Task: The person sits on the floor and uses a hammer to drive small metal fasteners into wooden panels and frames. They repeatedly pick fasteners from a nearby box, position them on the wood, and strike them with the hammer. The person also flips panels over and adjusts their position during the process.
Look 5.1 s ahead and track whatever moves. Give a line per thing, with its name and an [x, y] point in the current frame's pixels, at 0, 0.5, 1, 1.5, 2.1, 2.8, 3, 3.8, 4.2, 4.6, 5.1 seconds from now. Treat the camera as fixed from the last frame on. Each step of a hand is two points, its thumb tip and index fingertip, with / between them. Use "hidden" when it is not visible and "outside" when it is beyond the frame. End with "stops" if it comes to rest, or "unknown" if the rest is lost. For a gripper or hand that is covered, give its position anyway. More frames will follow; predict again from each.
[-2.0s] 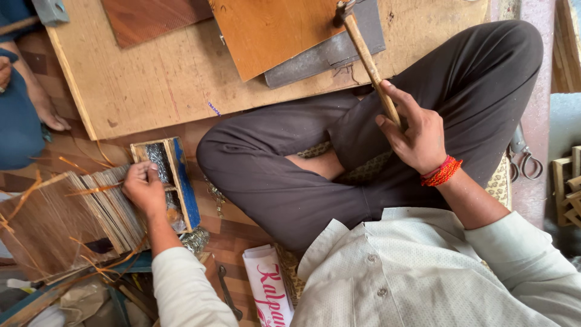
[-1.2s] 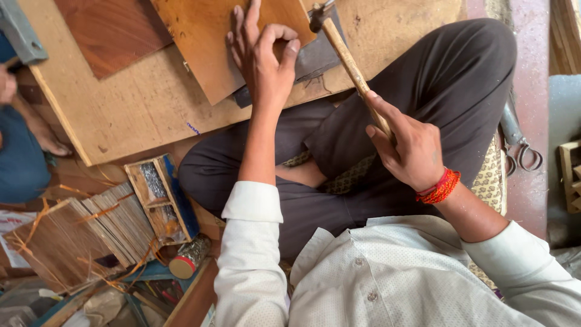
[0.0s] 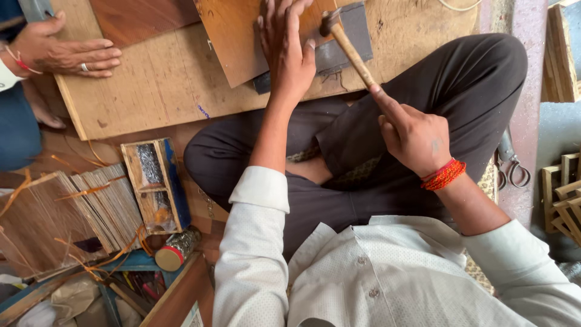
wooden-handled hammer: [367, 79] [385, 82] [368, 79] [351, 88] [346, 81] [338, 84] [338, 86] [329, 82] [316, 84] [311, 92] [343, 110]
orange-brown wooden panel with frame: [250, 27] [250, 27] [263, 13] [281, 24] stops
left hand: [312, 38]/[304, 2] [310, 39]/[300, 2] [247, 65]/[216, 50] [168, 116]/[159, 109] [159, 164]/[154, 165] [234, 63]/[231, 60] [266, 47]/[260, 48] [263, 53]/[257, 35] [260, 57]/[234, 27] [255, 56]/[228, 23] [253, 55]/[219, 30]
right hand: [385, 121]/[380, 92] [389, 120]/[387, 94] [381, 123]/[373, 86] [366, 128]/[358, 93] [363, 126]/[355, 91] [358, 127]/[348, 92] [357, 128]/[346, 93] [343, 122]/[335, 98] [342, 122]/[327, 99] [342, 127]/[325, 102] [364, 150]/[353, 110]

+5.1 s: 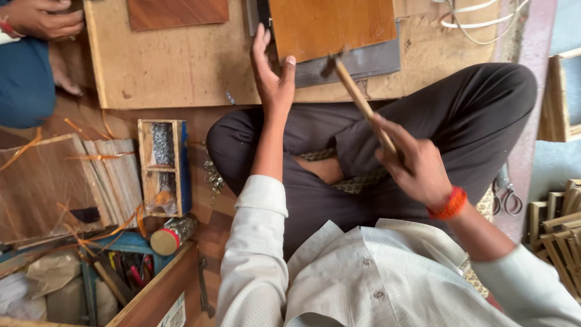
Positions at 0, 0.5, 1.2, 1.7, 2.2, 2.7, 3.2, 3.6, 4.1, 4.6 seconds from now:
wooden-handled hammer: [369, 114] [392, 186] [397, 189] stops
orange-brown wooden panel with frame: [331, 20] outside outside [392, 15] [387, 22] [334, 41] [334, 41] [334, 41] [344, 13] outside
small metal hanger clip: hidden hidden hidden hidden hidden [196, 169] [355, 144] [364, 135] [421, 109] outside
left hand: [291, 53]/[263, 27] [302, 53]/[273, 36] [294, 72]/[274, 47] [251, 89]/[224, 73] [205, 157]/[199, 157] [198, 162]/[192, 160] [350, 144]/[343, 134] [338, 130]/[329, 116] [317, 76]/[328, 67] outside
right hand: [382, 154]/[378, 115] [401, 208]/[400, 175] [512, 48]/outside unknown

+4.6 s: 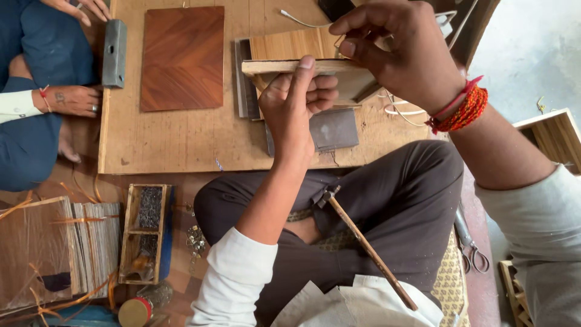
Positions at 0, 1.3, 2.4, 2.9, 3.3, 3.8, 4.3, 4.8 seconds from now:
orange-brown wooden panel with frame: [331, 84] [323, 59] [326, 56] [328, 56] [327, 56] [326, 50] stops
small metal hanger clip: [340, 42] hidden hidden [350, 4] [347, 11] [341, 5] outside hidden
left hand: [308, 60]/[315, 70] [312, 22]/[323, 32] [314, 18]/[326, 33] [316, 20]/[328, 27] [320, 26]/[328, 32] [319, 16]/[329, 25] [317, 11]/[328, 21] [315, 11]/[326, 20]
right hand: [342, 45]/[340, 30] [348, 2]/[344, 0] [355, 6]/[348, 9] [375, 5]/[372, 6] [366, 3]/[368, 7] [364, 5]/[360, 4] [362, 4]/[356, 5] [350, 43]/[324, 17]

